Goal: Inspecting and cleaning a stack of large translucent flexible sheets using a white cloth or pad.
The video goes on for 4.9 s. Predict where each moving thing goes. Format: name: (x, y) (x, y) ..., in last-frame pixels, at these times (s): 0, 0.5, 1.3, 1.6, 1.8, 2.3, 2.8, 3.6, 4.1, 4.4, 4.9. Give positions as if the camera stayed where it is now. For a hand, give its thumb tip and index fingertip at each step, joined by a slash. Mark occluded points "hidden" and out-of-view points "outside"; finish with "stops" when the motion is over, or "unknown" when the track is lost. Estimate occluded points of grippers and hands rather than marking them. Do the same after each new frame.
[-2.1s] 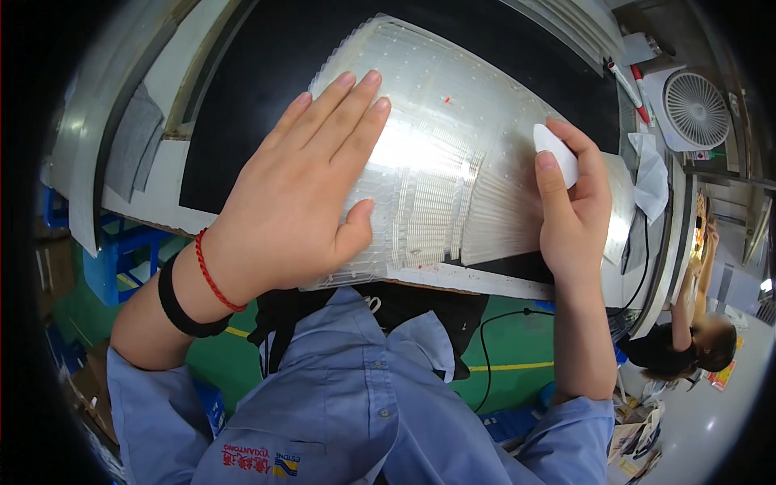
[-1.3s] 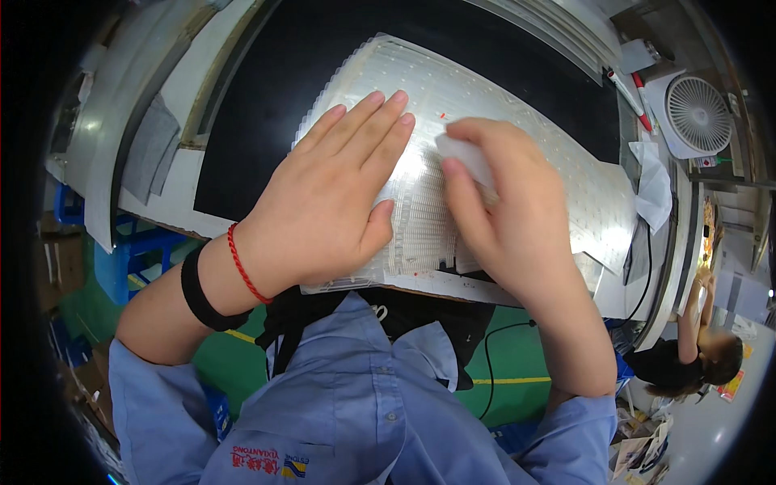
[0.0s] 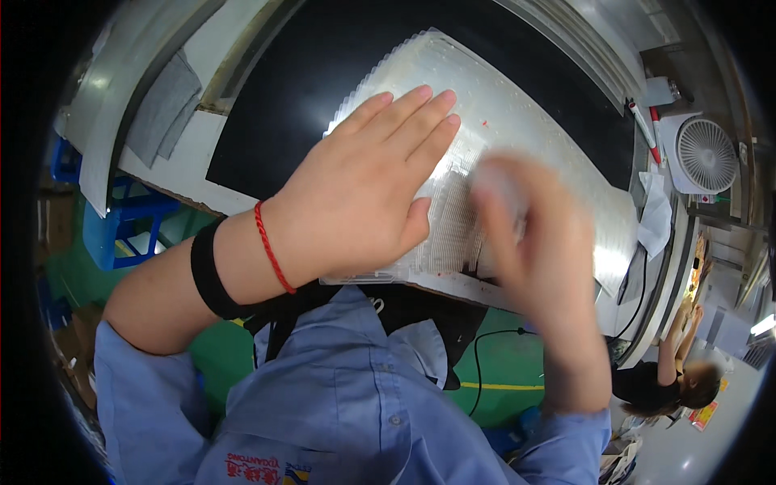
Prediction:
small white pad: (507, 194) (476, 230) (499, 145) (491, 155) (492, 177) (501, 239) (502, 213) (484, 284) (501, 197) hidden hidden
right hand: (487, 199)/(492, 172) (457, 231)/(462, 204) (491, 119)/(499, 132) (473, 148)/(488, 143) (471, 159)/(480, 158) (466, 225)/(481, 224) (476, 196)/(487, 197) (452, 266)/(468, 266) (475, 182)/(492, 187) (473, 158)/(492, 165) (460, 244)/(471, 238)

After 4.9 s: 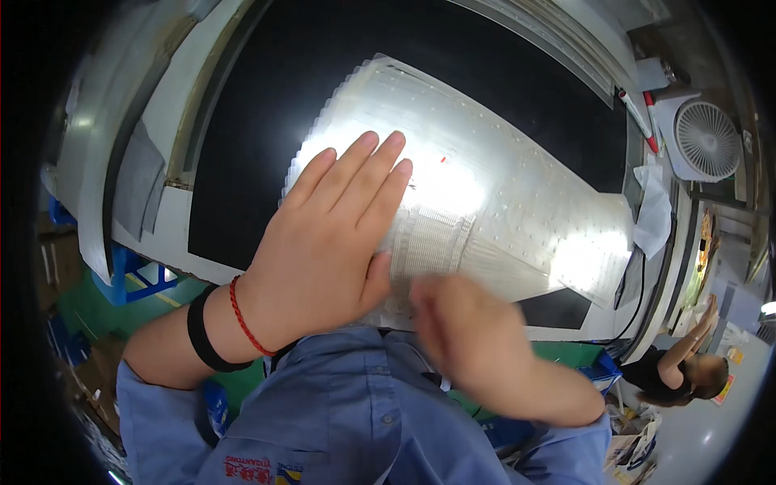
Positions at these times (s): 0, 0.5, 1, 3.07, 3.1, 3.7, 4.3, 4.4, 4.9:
small white pad: hidden hidden hidden hidden hidden hidden (503, 233) (472, 210) (451, 317)
right hand: (424, 284)/(433, 279) (422, 249)/(430, 227) (408, 334)/(415, 325) (433, 255)/(446, 256) (436, 279)/(448, 280) (439, 227)/(452, 225) (469, 217)/(482, 212) (452, 201)/(466, 199) (428, 307)/(443, 310)

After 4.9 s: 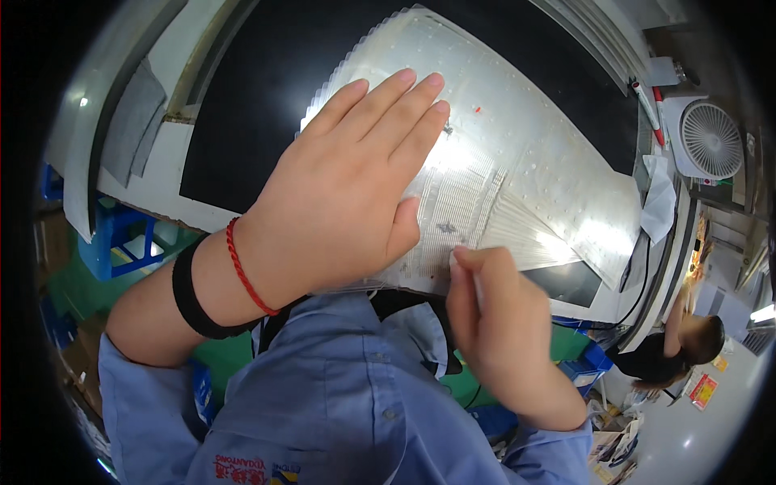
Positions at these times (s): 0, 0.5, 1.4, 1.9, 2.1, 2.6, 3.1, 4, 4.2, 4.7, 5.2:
small white pad: (475, 279) (507, 164) (503, 252) (507, 260) (508, 263) (513, 256) (518, 249) hidden hidden (443, 299) (503, 196)
right hand: (450, 268)/(466, 271) (487, 168)/(507, 164) (474, 237)/(488, 243) (472, 201)/(491, 203) (473, 243)/(491, 233) (458, 248)/(475, 246) (479, 226)/(494, 229) (439, 295)/(445, 292) (466, 203)/(476, 213) (444, 296)/(451, 286) (470, 181)/(486, 171)

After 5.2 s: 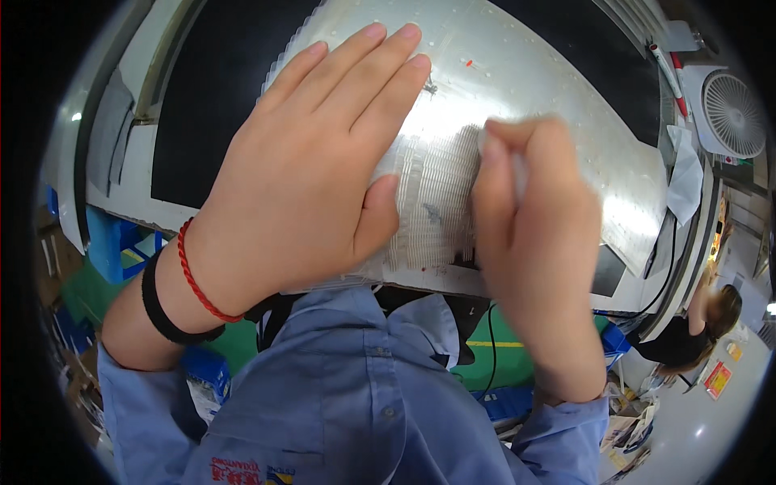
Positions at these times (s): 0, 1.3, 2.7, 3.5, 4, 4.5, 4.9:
small white pad: (518, 172) (487, 272) (498, 234) (471, 311) (446, 270) (497, 261) (420, 270)
right hand: (477, 154)/(497, 142) (453, 251)/(455, 226) (460, 229)/(480, 226) (433, 279)/(456, 286) (426, 281)/(438, 279) (459, 229)/(473, 222) (403, 274)/(405, 257)

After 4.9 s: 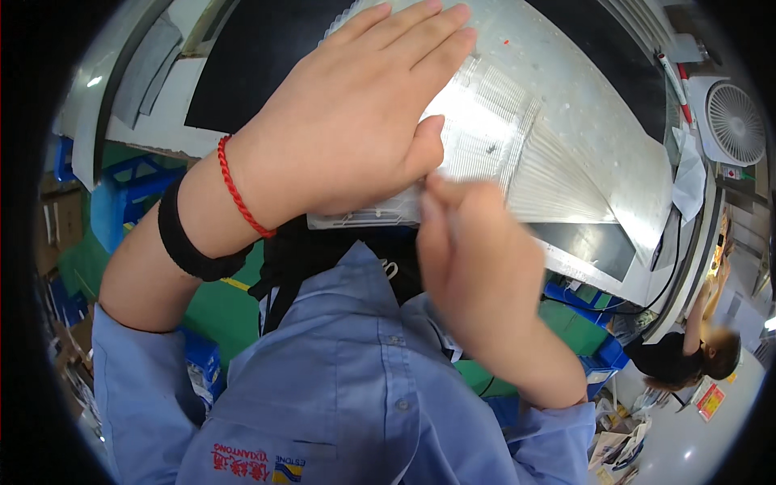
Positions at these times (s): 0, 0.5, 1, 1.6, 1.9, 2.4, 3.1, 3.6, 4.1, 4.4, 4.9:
small white pad: (450, 218) (454, 257) (494, 239) (517, 239) (511, 216) (523, 276) (546, 217) (436, 247) (457, 221) (469, 206) (494, 238)
right hand: (431, 225)/(438, 201) (439, 279)/(441, 243) (468, 232)/(482, 230) (492, 225)/(506, 222) (488, 214)/(500, 209) (489, 255)/(502, 243) (490, 199)/(505, 200) (422, 259)/(436, 259) (455, 223)/(461, 208) (440, 212)/(459, 179) (490, 272)/(489, 237)

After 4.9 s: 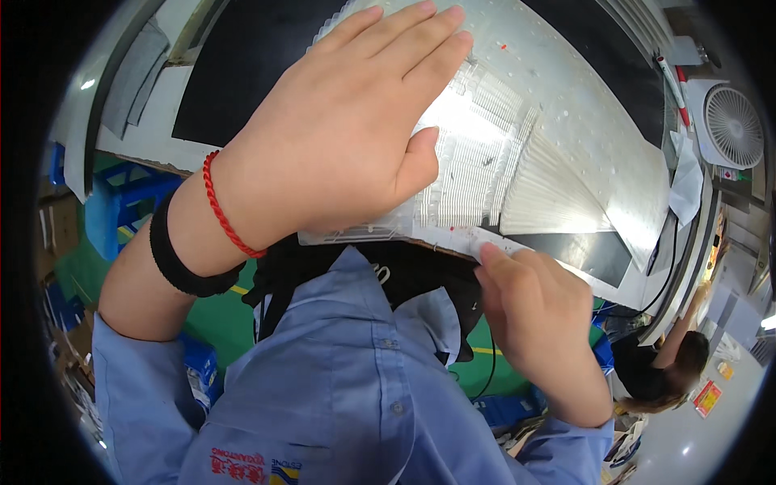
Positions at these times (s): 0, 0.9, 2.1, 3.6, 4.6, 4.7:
small white pad: (487, 247) hidden (532, 280) hidden (543, 183) (562, 139)
right hand: (484, 281)/(483, 247) (450, 256)/(438, 209) (487, 256)/(505, 219) (467, 257)/(481, 250) (503, 162)/(513, 156) (520, 120)/(530, 118)

